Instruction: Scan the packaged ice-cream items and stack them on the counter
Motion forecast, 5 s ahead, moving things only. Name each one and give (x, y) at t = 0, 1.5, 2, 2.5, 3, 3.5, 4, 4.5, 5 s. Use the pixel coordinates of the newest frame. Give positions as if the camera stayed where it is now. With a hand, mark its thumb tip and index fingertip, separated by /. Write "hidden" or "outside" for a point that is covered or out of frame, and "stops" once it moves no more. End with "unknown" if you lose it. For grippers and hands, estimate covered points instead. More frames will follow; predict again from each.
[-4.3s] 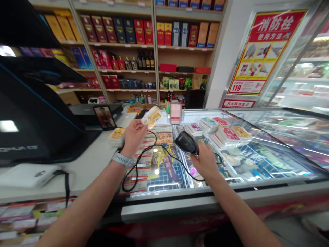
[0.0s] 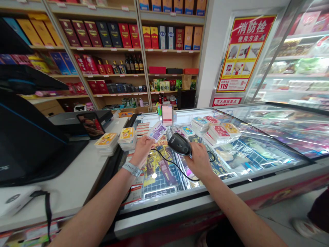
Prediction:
purple-label ice-cream pack: (159, 132) (107, 137) (107, 137) (107, 137) (107, 137) (107, 137) (107, 137) (107, 137) hidden
purple-label ice-cream pack: (178, 130) (178, 130) (172, 132) (165, 134) (159, 136) (160, 134) (161, 134) (160, 132) (116, 126)
left hand: (157, 140)/(155, 138) (150, 144)/(152, 139) unknown

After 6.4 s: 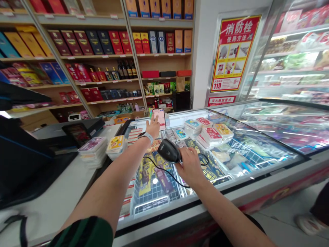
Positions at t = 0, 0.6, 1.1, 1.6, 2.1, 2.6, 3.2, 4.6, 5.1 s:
black handheld barcode scanner: (170, 152) (171, 149) (172, 148) (173, 148) (170, 149) (165, 150) (165, 151) (172, 146) (174, 146)
blue-label ice-cream pack: (180, 134) (180, 134) (171, 137) (160, 141) (148, 146) (147, 144) hidden (117, 140) (117, 140)
blue-label ice-cream pack: (192, 124) (192, 124) (192, 124) (192, 124) (192, 124) (192, 124) (192, 124) (192, 124) (185, 126)
left hand: (157, 131)/(159, 126) (170, 134)/(171, 130) unknown
right hand: (178, 160)/(175, 154) (178, 158)/(176, 152) (179, 158)/(177, 151) (180, 157)/(178, 151) (179, 157)/(177, 153) (171, 158)/(170, 155) (172, 159)/(170, 155) (180, 156)/(178, 150) (180, 155)/(179, 150)

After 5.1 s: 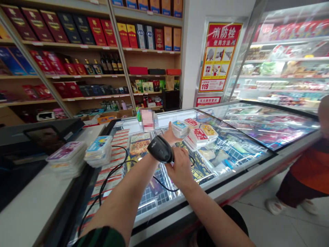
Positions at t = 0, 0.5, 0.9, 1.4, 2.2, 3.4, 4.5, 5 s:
black handheld barcode scanner: (161, 150) (160, 149) (160, 150) (158, 152) (157, 154) (157, 155) (159, 151) (158, 152)
blue-label ice-cream pack: (174, 127) (166, 130) (166, 132) (138, 144) (137, 146) (54, 194) (53, 197) (53, 197)
purple-label ice-cream pack: hidden hidden hidden (166, 133) (166, 133) (166, 133) (166, 133) (152, 138)

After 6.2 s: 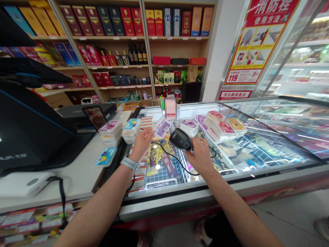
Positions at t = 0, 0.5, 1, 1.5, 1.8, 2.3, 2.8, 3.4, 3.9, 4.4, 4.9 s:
purple-label ice-cream pack: (163, 128) (154, 125) (96, 153) (103, 153) (106, 154) (103, 155) stops
purple-label ice-cream pack: (190, 124) (190, 124) (190, 124) (190, 124) (190, 124) (190, 124) (190, 124) (173, 127) (160, 131) stops
left hand: (156, 131)/(157, 130) (147, 129)/(147, 127) (97, 158)/(95, 150) (104, 161)/(102, 158) (111, 159)/(107, 156) (169, 141)/(172, 130) (185, 130)/(189, 123) (176, 131)/(179, 128) (154, 131)/(156, 130) stops

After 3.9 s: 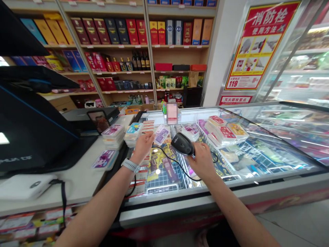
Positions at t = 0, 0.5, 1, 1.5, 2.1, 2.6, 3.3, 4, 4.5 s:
purple-label ice-cream pack: (161, 135) (161, 135) (162, 135) (158, 132) (101, 156) (107, 154) (103, 157) stops
purple-label ice-cream pack: (190, 130) (190, 130) (190, 130) (190, 130) (190, 130) (190, 130) (190, 130) (183, 131) (162, 138)
left hand: (156, 135)/(157, 134) (156, 136)/(157, 135) (157, 136)/(158, 134) (152, 133)/(153, 131) (102, 160)/(101, 155) (111, 160)/(108, 158) (173, 144)/(177, 133) (186, 137)/(188, 133) (159, 138)/(161, 136)

